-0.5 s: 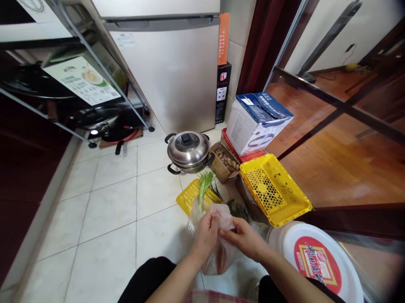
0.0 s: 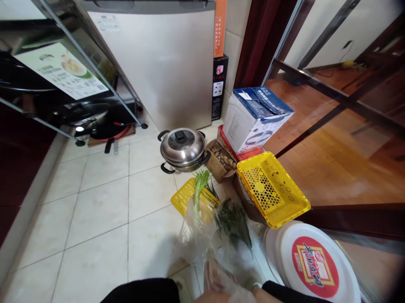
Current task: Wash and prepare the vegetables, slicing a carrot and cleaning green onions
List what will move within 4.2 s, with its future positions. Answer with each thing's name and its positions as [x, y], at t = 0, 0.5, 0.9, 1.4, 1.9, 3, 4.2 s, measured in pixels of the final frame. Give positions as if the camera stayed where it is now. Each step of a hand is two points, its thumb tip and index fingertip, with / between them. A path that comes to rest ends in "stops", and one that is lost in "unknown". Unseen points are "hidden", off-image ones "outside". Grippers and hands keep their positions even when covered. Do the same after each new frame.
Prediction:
thin plastic bag of carrots: [222, 255] [232, 268] [231, 276] [239, 287] [250, 301] [241, 253] [216, 218]

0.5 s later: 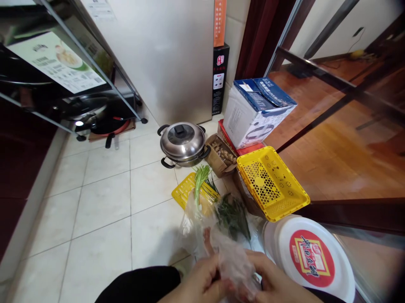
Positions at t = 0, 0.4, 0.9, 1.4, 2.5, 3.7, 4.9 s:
thin plastic bag of carrots: [229, 259] [228, 265] [234, 274] [242, 285] [239, 257] [215, 217] [213, 212]
left hand: [233, 288]/[235, 284] [232, 259]/[233, 251] unknown
right hand: outside/[230, 291] [228, 291]/[218, 272] unknown

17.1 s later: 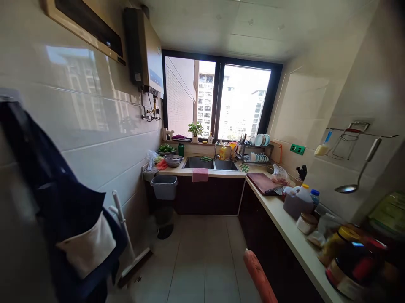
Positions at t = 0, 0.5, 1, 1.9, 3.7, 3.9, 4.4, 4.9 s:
large carrot: hidden hidden [233, 168] [211, 157] [221, 162] stops

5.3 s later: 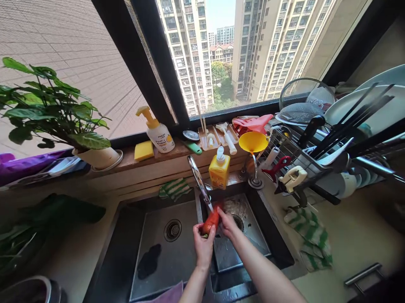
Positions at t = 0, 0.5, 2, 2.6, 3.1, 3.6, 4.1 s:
large carrot: [212, 221] [219, 231] [218, 231] [218, 227] [218, 218] [214, 224] [213, 232]
green-handled brush: [193, 147] [193, 147] [193, 147] [193, 147] [190, 145] [187, 140] [223, 217]
left hand: [214, 226]/[205, 225] [228, 250]/[218, 236] [213, 233]/[214, 226] [219, 212]/[220, 216] [217, 207]/[219, 214] [216, 214]/[216, 217] [222, 228]/[219, 215]
right hand: [217, 204]/[214, 207] [212, 205]/[213, 206] [219, 209]/[215, 213] [211, 210]/[208, 213] [195, 153]/[192, 153] [196, 146]/[191, 138] [228, 224]/[227, 212]

